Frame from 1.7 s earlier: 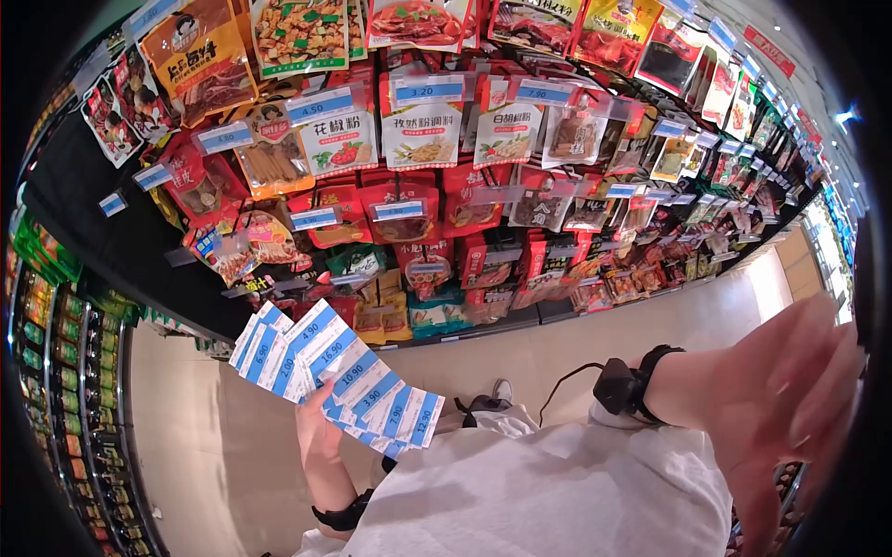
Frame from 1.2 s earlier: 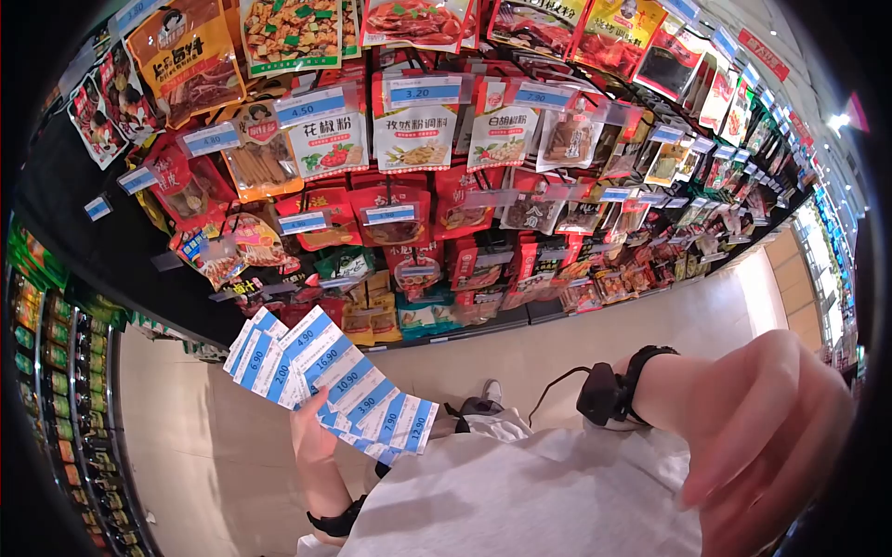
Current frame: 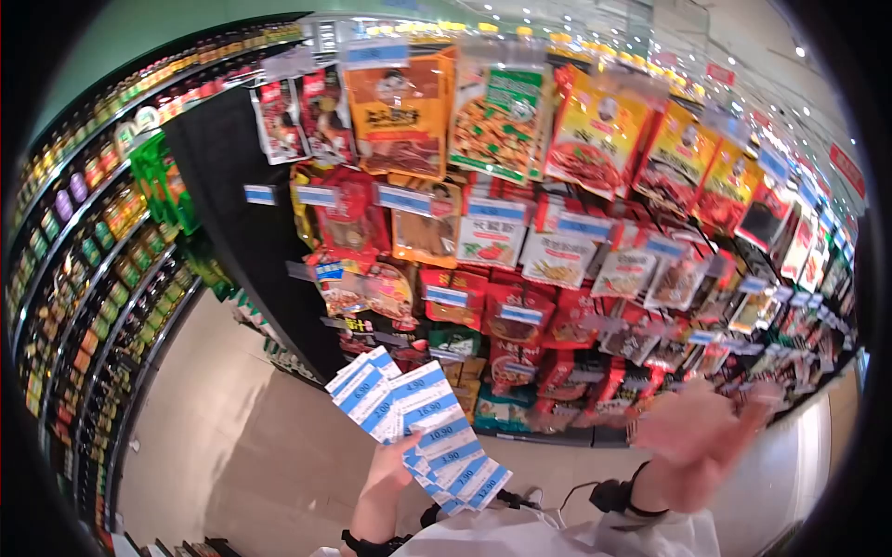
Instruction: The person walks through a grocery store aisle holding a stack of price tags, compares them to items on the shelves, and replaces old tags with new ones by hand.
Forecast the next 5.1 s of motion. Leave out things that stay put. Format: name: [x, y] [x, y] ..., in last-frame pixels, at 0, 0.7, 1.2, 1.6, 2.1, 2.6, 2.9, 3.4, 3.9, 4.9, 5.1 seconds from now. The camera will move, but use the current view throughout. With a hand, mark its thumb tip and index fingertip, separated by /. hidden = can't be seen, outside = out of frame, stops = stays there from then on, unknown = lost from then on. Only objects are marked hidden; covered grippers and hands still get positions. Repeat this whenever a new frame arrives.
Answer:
stack of blue and white price tag strips: [418, 422] [397, 433] [364, 441] [407, 515] outside outside outside outside outside outside outside
left hand: [420, 435]/[412, 411] [399, 441]/[392, 420] [365, 455]/[360, 436] [412, 522]/[408, 506] outside outside outside outside outside outside outside
right hand: [705, 482]/[744, 390] [443, 449]/[442, 427] [461, 509]/[455, 490] outside/[469, 545] outside outside outside outside outside outside outside

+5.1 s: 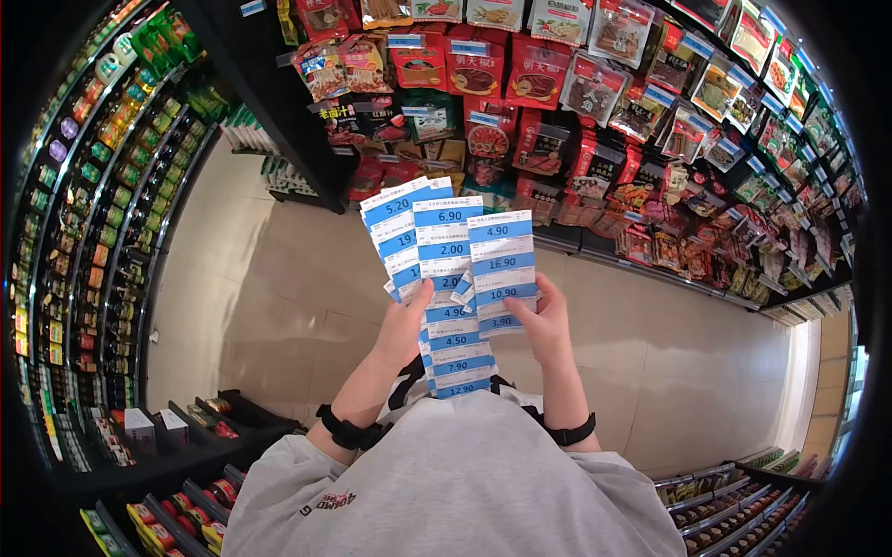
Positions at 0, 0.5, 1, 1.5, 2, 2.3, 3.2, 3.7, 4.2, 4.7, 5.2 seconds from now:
stack of blue and white price tag strips: [452, 283] [450, 283] [454, 280] [459, 282] [452, 281] [449, 271] [442, 268] [447, 261] [428, 263] [364, 221] [296, 179]
left hand: [428, 283]/[439, 271] [422, 278]/[437, 268] [423, 280]/[439, 268] [426, 279]/[441, 266] [424, 305]/[438, 285] [405, 287]/[413, 264] [415, 283]/[421, 251] [417, 281]/[421, 255] [422, 279]/[420, 262] [345, 233]/[352, 224] [257, 213]/[267, 208]

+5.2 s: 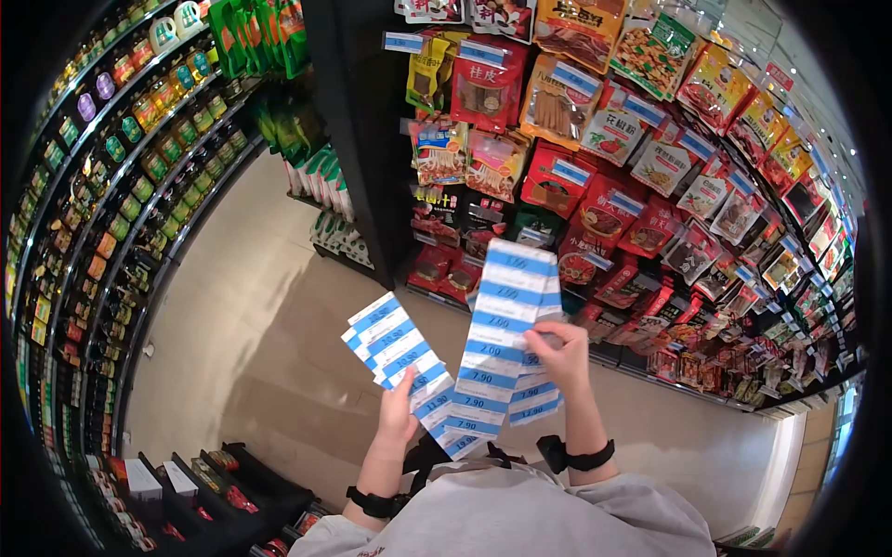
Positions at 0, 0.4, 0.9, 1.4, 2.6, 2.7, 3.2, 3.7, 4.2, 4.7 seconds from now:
stack of blue and white price tag strips: [488, 355] [392, 356] [399, 290] [418, 205] [348, 214] [350, 218] [350, 218] [361, 216] stops
pink and yellow seasoning packet: [495, 164] [495, 164] [495, 164] [495, 164] [495, 176] [493, 176] [478, 190] [508, 214] [499, 207] [494, 190]
left hand: [411, 370]/[417, 360] [363, 332]/[399, 317] [343, 278]/[376, 259] [396, 218]/[407, 213] [337, 205]/[350, 205] [338, 209]/[351, 210] [339, 208]/[352, 209] [349, 203]/[361, 204] stops
right hand: [527, 336]/[530, 332] [416, 346]/[420, 339] [422, 273]/[426, 265] [445, 187]/[446, 186] [511, 182]/[508, 187] [511, 183]/[507, 188] [503, 201]/[499, 206] [511, 206]/[492, 209] [502, 193]/[479, 198] [495, 175]/[470, 184]

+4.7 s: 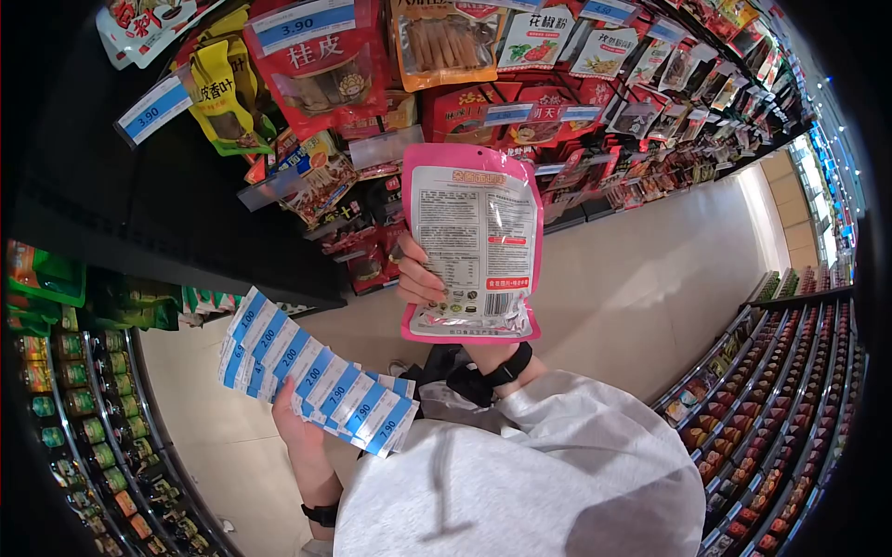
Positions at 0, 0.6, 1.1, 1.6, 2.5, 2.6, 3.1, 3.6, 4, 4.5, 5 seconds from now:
stack of blue and white price tag strips: [315, 373] [315, 373] [312, 375] [305, 374] [317, 367] [320, 363] [334, 341] [341, 330] [344, 339] [348, 351] [351, 341]
pink and yellow seasoning packet: [471, 245] [459, 249] [449, 248] [399, 231] [403, 197] [403, 200] [403, 183] [404, 185] stops
left hand: [289, 377]/[295, 353] [289, 376]/[295, 352] [285, 379]/[292, 354] [282, 381]/[286, 356] [298, 371]/[299, 352] [300, 368]/[302, 349] [313, 346]/[314, 332] [322, 334]/[318, 318] [325, 345]/[318, 327] [330, 360]/[324, 341] [334, 349]/[328, 329]
right hand: [460, 223]/[434, 261] [452, 222]/[416, 256] [434, 226]/[398, 253] [446, 211]/[441, 210] [446, 171]/[440, 177] [447, 172]/[441, 179] [448, 152]/[439, 159] stops

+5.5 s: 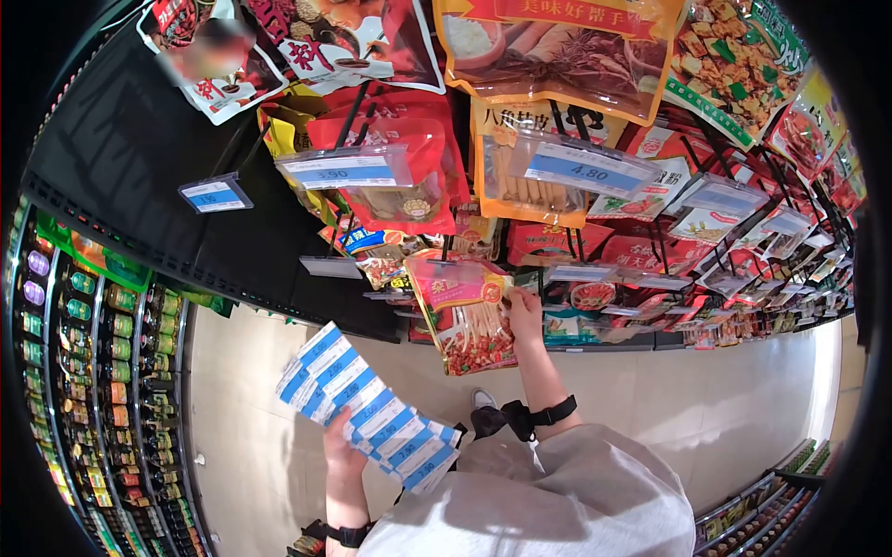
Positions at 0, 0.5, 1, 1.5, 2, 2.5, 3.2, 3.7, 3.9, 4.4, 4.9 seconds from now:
stack of blue and white price tag strips: [365, 408] [412, 362] [427, 352] [427, 357] [428, 356] [427, 349] [415, 337] [398, 350] [374, 377] [318, 420] [252, 420]
pink and yellow seasoning packet: [464, 312] [464, 311] [474, 305] [471, 307] [471, 307] [474, 295] [467, 292] [455, 281] [462, 275] [458, 260] [458, 260]
left hand: [348, 409]/[357, 386] [403, 364]/[409, 350] [421, 354]/[423, 344] [419, 359]/[426, 347] [419, 355]/[423, 343] [419, 346]/[424, 337] [406, 331]/[413, 323] [387, 346]/[395, 334] [361, 380]/[375, 359] [303, 423]/[311, 396] [233, 417]/[240, 391]
right hand: [511, 290]/[500, 290] [507, 285]/[501, 284] [499, 285]/[494, 280] [502, 290]/[497, 292] [501, 289]/[496, 290] [492, 271]/[495, 265] [462, 242]/[467, 239] [457, 245]/[468, 239] [460, 230]/[471, 226] [481, 301]/[488, 273] [363, 456]/[357, 445]

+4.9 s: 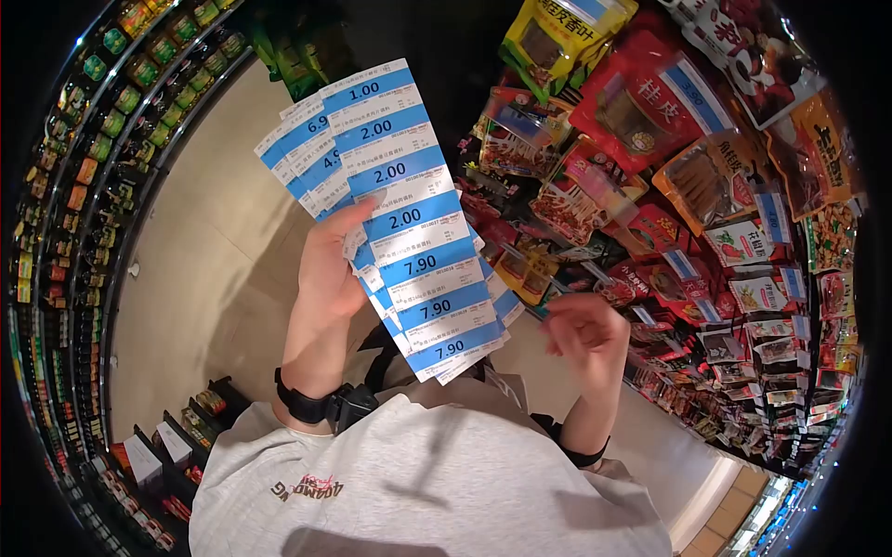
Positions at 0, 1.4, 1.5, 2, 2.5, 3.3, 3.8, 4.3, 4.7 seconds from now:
stack of blue and white price tag strips: [394, 219] [317, 192] [325, 192] [319, 195] [327, 231] [325, 238] [333, 244] [349, 257] [356, 263]
left hand: [371, 200]/[392, 174] [294, 166]/[327, 148] unknown
right hand: [554, 319]/[552, 305] [405, 297]/[408, 292] [403, 296]/[405, 294] [408, 287]/[418, 276] [386, 328]/[384, 288] [381, 333]/[358, 296] [376, 334]/[375, 296] [381, 314]/[381, 310] [347, 358]/[327, 336]

